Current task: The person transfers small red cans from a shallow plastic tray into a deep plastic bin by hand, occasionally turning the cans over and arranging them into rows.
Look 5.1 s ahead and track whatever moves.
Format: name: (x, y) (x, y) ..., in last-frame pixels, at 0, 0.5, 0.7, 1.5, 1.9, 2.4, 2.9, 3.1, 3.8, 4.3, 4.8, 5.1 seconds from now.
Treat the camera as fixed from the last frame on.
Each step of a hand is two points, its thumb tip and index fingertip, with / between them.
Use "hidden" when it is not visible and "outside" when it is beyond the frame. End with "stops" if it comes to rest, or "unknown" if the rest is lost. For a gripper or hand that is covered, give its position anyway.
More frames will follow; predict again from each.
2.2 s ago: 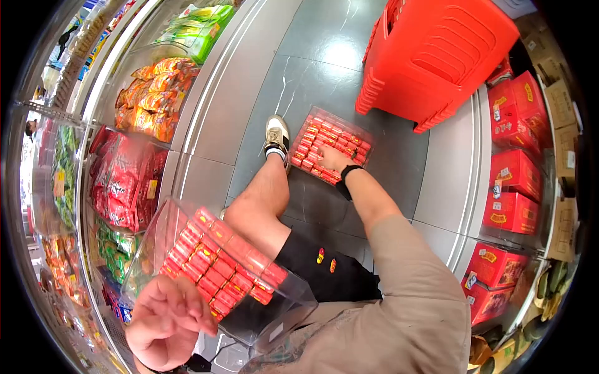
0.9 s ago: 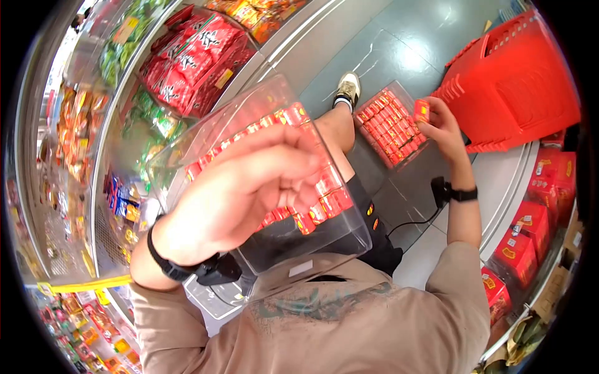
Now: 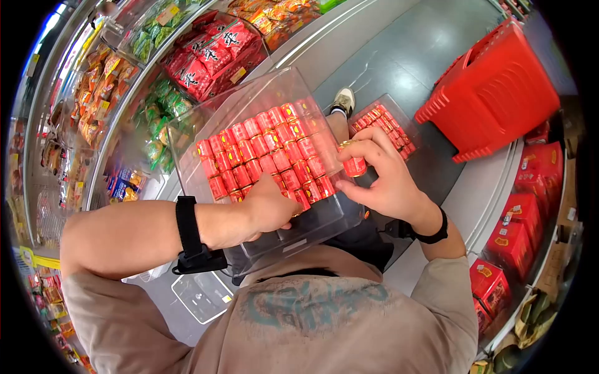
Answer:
deep clear plastic bin: (267, 168) (266, 166) (268, 164) (265, 164) (266, 160) (230, 178) (216, 189) (221, 187) (259, 171) (274, 180) (290, 167) (294, 152)
small red can: (354, 165) (355, 166) (360, 164) (362, 174) (318, 225) (266, 214) (263, 207) (259, 209) hidden hidden hidden hidden
small red can: (301, 200) (302, 198) (303, 198) (302, 190) (288, 199) hidden hidden hidden hidden hidden hidden hidden
left hand: (300, 209)/(284, 196) (310, 212)/(290, 196) (308, 233)/(295, 216) (325, 227)/(310, 230) (310, 275)/(299, 220) (237, 275)/(233, 245) (216, 263)/(208, 236) (218, 263)/(211, 240) (210, 217)/(188, 167) (201, 221)/(189, 174) (212, 202)/(204, 154) (221, 184)/(214, 137)
right hand: (344, 182)/(342, 159) (348, 182)/(348, 162) (352, 182)/(353, 162) (368, 194)/(351, 179) (338, 246)/(311, 231) (282, 232)/(277, 225) (270, 224)/(265, 220) (276, 235)/(260, 221) (341, 202)/(337, 174) (346, 242)/(349, 195) (420, 152)/(409, 153) (393, 119)/(396, 120)

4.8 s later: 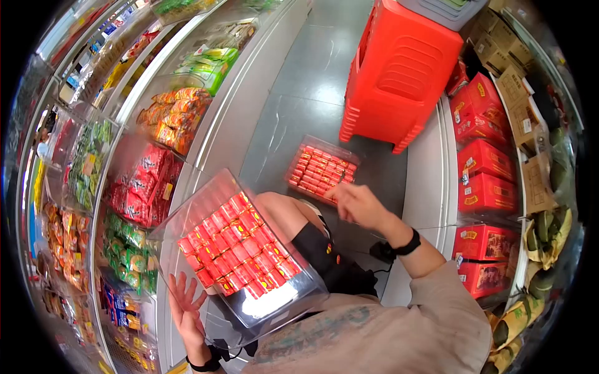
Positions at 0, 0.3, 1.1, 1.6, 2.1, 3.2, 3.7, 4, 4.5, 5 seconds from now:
deep clear plastic bin: (239, 257) (236, 243) (235, 202) (238, 211) (237, 199) (234, 214) (226, 221) (226, 229) (226, 229) (231, 234)
small red can: hidden hidden hidden hidden hidden hidden (315, 140) (262, 194) (223, 273) (234, 284)
small red can: hidden hidden hidden hidden hidden hidden (327, 138) (288, 181) (253, 272) (264, 271)
left hand: (193, 310)/(170, 276) (192, 295)/(171, 259) (185, 247)/(172, 227) (187, 256)/(170, 237) (187, 247)/(172, 227) (190, 268)/(169, 241) (189, 269)/(163, 237) (188, 284)/(176, 252) (249, 318)/(249, 283) (241, 306)/(247, 279)
right hand: (334, 194)/(327, 198) (314, 160)/(319, 158) (309, 157)/(304, 153) (310, 156)/(303, 153) (307, 166)/(304, 153) (309, 168)/(302, 164) (319, 150)/(316, 134) (284, 199)/(261, 169) (256, 277)/(232, 259) (267, 278)/(242, 262)

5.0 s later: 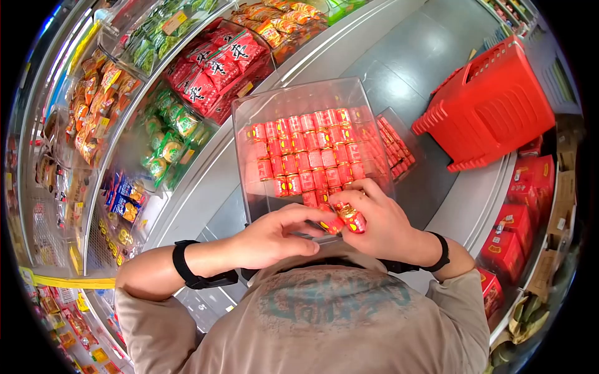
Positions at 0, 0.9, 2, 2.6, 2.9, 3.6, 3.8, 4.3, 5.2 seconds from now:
small red can: (330, 223) (313, 201) (313, 202) (317, 206) stops
small red can: (353, 219) (362, 217) (359, 219) (331, 221) (317, 226) (303, 207) (302, 208) stops
left hand: (314, 248)/(332, 220) (318, 223)/(305, 218) (313, 227)/(307, 226) (322, 238)/(326, 198) (311, 242)/(309, 212) (283, 235)/(292, 217) (284, 240)/(289, 222) (291, 248)/(286, 216) (278, 248)/(281, 226)
right hand: (348, 227)/(336, 199) (353, 220)/(348, 194) (351, 219)/(346, 195) (335, 237)/(326, 209) (333, 245)/(319, 214) (341, 231)/(341, 207) (340, 232)/(340, 208) (339, 234)/(338, 210) (337, 235)/(339, 214)

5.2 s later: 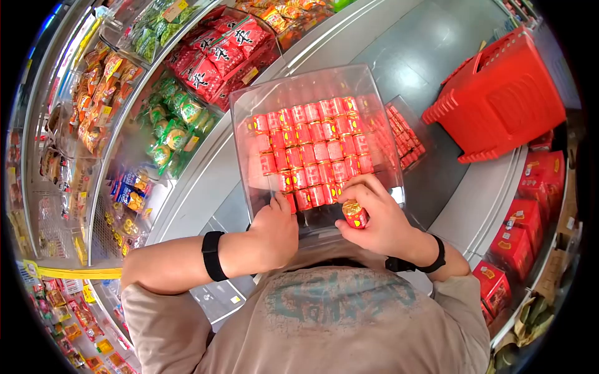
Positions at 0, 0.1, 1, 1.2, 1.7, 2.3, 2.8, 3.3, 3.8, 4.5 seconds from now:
deep clear plastic bin: (314, 157) (314, 158) (316, 153) (315, 153) (320, 156) (318, 154) (317, 153) (314, 153) (317, 155) (325, 152)
small red can: (355, 214) (354, 214) (342, 221) (332, 215) (281, 183) (274, 180) (274, 183) (274, 183) (274, 183) hidden
small red can: hidden hidden hidden hidden (346, 208) (353, 210) (355, 207) (316, 214) (290, 199) hidden
left hand: (281, 237)/(286, 214) (284, 235)/(286, 213) (327, 240)/(343, 216) (323, 241)/(338, 223) (268, 201)/(277, 193) (269, 200)/(269, 193) (315, 243)/(320, 218) (308, 241)/(318, 225) (281, 224)/(281, 220) (300, 225)/(303, 198)
right hand: (343, 223)/(344, 201) (343, 223)/(345, 201) (335, 237)/(333, 202) (335, 236)/(327, 203) (340, 231)/(342, 203) (343, 227)/(345, 200) (358, 220)/(351, 188) (324, 240)/(323, 215) (362, 244)/(365, 212) (422, 153)/(426, 154)

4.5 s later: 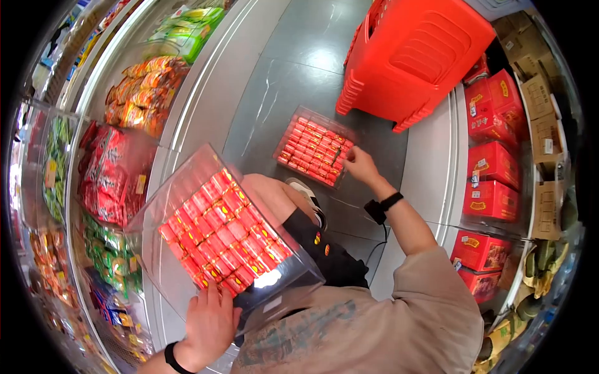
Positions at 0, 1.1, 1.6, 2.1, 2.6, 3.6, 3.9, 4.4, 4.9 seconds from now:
deep clear plastic bin: (225, 238) (226, 216) (226, 220) (211, 233) (191, 266) (217, 253) (226, 243) (224, 241) (222, 254)
small red can: hidden hidden hidden (318, 136) (294, 260) (289, 273) (302, 264) (303, 257) (303, 266)
small red can: hidden hidden hidden hidden (300, 263) (326, 293) (353, 288) (343, 285) (328, 296)
left hand: (235, 313)/(224, 293) (229, 291)/(225, 277) (225, 291)/(221, 278) (233, 313)/(224, 300) (248, 346)/(238, 325) (292, 283)/(279, 270) (304, 273)/(295, 264) (303, 274)/(296, 260) (291, 287)/(288, 272)
right hand: (342, 160)/(349, 157) (292, 151)/(285, 148) (292, 152)/(284, 152) (319, 144)/(316, 127) (305, 274)/(273, 253) (322, 310)/(318, 283) (343, 306)/(350, 276) (339, 298)/(345, 276) (330, 295)/(326, 288)

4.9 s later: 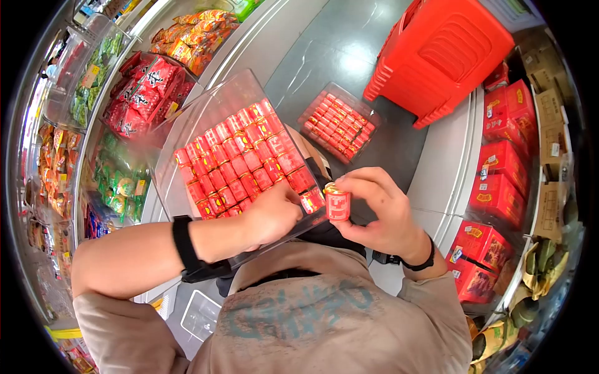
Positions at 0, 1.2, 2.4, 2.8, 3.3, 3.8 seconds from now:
deep clear plastic bin: (239, 166) (246, 166) (283, 105) (282, 109) (281, 109) (275, 110)
small red can: (312, 200) (311, 223) hidden hidden hidden hidden
small red can: (338, 203) (291, 209) hidden hidden hidden hidden
left hand: (298, 213)/(297, 202) (296, 222)/(288, 206) (303, 176)/(301, 178) (293, 179)/(292, 181) (294, 177)/(293, 180) (289, 176)/(288, 178)
right hand: (339, 210)/(339, 184) (380, 149)/(388, 136) (313, 126)/(311, 123) (350, 113)/(350, 104) (346, 113)/(348, 109) (344, 112)/(346, 105)

